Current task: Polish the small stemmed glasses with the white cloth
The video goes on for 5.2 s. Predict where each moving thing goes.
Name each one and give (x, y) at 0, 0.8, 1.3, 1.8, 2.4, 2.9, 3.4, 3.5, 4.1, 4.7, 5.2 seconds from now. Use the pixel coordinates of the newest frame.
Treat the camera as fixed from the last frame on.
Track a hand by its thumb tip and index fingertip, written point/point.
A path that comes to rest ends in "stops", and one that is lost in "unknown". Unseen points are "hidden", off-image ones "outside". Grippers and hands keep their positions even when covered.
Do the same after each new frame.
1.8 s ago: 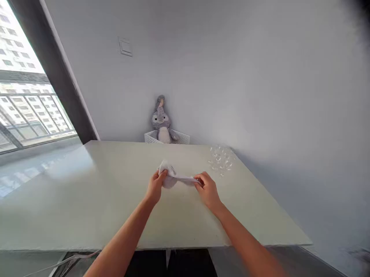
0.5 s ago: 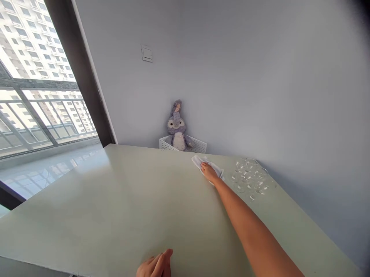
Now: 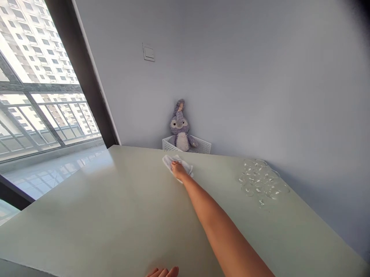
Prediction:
white cloth: (177, 165) (182, 243) (211, 270) (220, 276) (214, 247) (239, 248) (239, 248) (239, 248) (227, 240) (216, 243) (216, 243)
small clear stemmed glass: (264, 192) (264, 192) (264, 192) (264, 192) (264, 192) (266, 196) (255, 195) (253, 193) (253, 193) (237, 192) (203, 187)
right hand: (173, 168)/(170, 167) (179, 266)/(164, 258) (215, 236)/(208, 225) (242, 258)/(238, 255) (225, 246)/(214, 235) (263, 199)/(265, 193) (254, 201)/(255, 199) (259, 208)/(261, 206) (260, 228)/(257, 232) (237, 201)/(233, 192) (244, 185)/(245, 180)

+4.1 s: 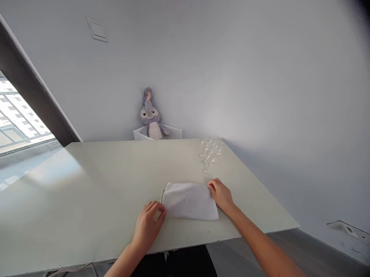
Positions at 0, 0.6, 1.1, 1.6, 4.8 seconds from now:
white cloth: (190, 201) (184, 209) stops
small clear stemmed glass: (207, 162) (196, 164) (170, 166) (125, 173) (114, 177)
small clear stemmed glass: hidden (206, 153) (206, 152) (162, 161) (121, 166)
left hand: (165, 210)/(165, 214) (170, 187)/(171, 180) (172, 173)/(171, 170) (132, 178)/(132, 175) (143, 192)/(150, 188)
right hand: (211, 186)/(209, 189) (197, 172)/(195, 166) (202, 159)/(204, 155) (159, 165)/(159, 161) (138, 169)/(134, 162)

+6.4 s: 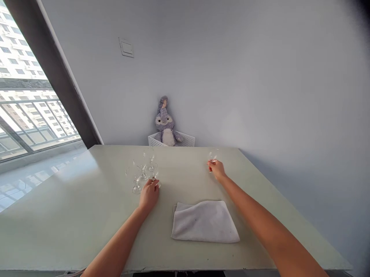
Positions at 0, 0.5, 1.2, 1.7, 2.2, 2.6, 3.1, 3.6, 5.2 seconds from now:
white cloth: (204, 222) (204, 222) (204, 222) (204, 222) (199, 220) (190, 216) (208, 161) (254, 177) (191, 162)
small clear stemmed glass: (213, 159) (160, 166) (154, 168) stops
left hand: (156, 186)/(160, 181) (157, 187)/(162, 185) (157, 187)/(162, 185) (155, 188)/(159, 184) (181, 206)/(180, 200) (167, 211)/(170, 205) unknown
right hand: (207, 163)/(208, 162) (156, 169)/(157, 167) (151, 173)/(149, 167) (196, 199)/(188, 205) (206, 230)/(198, 231) (190, 228)/(178, 220) (206, 164)/(203, 160) (249, 178)/(247, 174) (185, 164)/(184, 160)

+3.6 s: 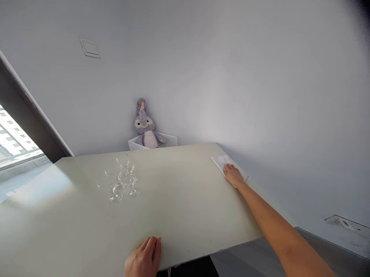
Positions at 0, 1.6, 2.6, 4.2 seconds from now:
white cloth: (229, 168) (172, 162) (175, 221) (212, 159)
right hand: (225, 169)/(224, 165) (167, 165)/(166, 161) (176, 240)/(167, 226) (205, 158)/(206, 157)

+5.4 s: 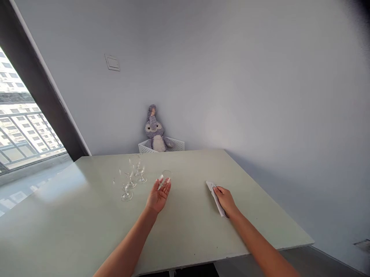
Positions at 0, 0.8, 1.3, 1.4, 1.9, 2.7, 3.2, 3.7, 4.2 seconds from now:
white cloth: (215, 197) (176, 201) (174, 201) (173, 201) (189, 201) (190, 226) (185, 221) (185, 223) (189, 216)
small clear stemmed glass: (164, 180) (169, 185) (171, 188) (171, 188) (183, 191) (183, 212) (180, 209) (180, 209) (181, 206)
left hand: (159, 180)/(162, 179) (169, 185)/(169, 180) (174, 190)/(176, 182) (174, 191)/(176, 183) (162, 191)/(162, 184) (181, 219)/(179, 212) (176, 214)/(177, 204) (172, 214)/(175, 205) (175, 213)/(174, 211)
right hand: (214, 187)/(214, 195) (178, 193)/(176, 188) (178, 196)/(172, 196) (175, 199)/(170, 201) (188, 200)/(187, 206) (189, 220)/(187, 231) (190, 209)/(183, 225) (187, 212)/(182, 223) (188, 218)/(186, 226)

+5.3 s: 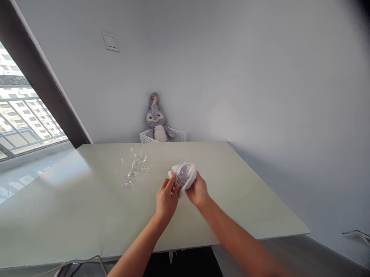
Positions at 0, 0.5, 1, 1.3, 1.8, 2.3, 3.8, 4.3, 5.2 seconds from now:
white cloth: (185, 176) (179, 181) (181, 170) (182, 202) (174, 190) (172, 201) (168, 192) (186, 171) (180, 190)
small clear stemmed glass: (181, 175) (170, 178) (164, 173) (167, 178) (140, 162) (196, 156) (215, 150) stops
small clear stemmed glass: (143, 162) (143, 162) (143, 162) (143, 162) (143, 162) (143, 162) (146, 161) (168, 166) (169, 188)
left hand: (177, 186)/(176, 173) (174, 181)/(166, 167) (169, 172)/(159, 167) (170, 190)/(169, 168) (153, 171)/(137, 159) (176, 179)/(170, 161) (147, 164)/(145, 162) (160, 167)/(160, 166) (170, 179)/(175, 176)
right hand: (191, 169)/(186, 172) (175, 181)/(175, 186) (178, 179)/(176, 172) (179, 198)/(177, 195) (173, 194)/(172, 184) (191, 163)/(190, 166) (167, 205)/(165, 208) (190, 166)/(186, 168) (177, 203)/(177, 203)

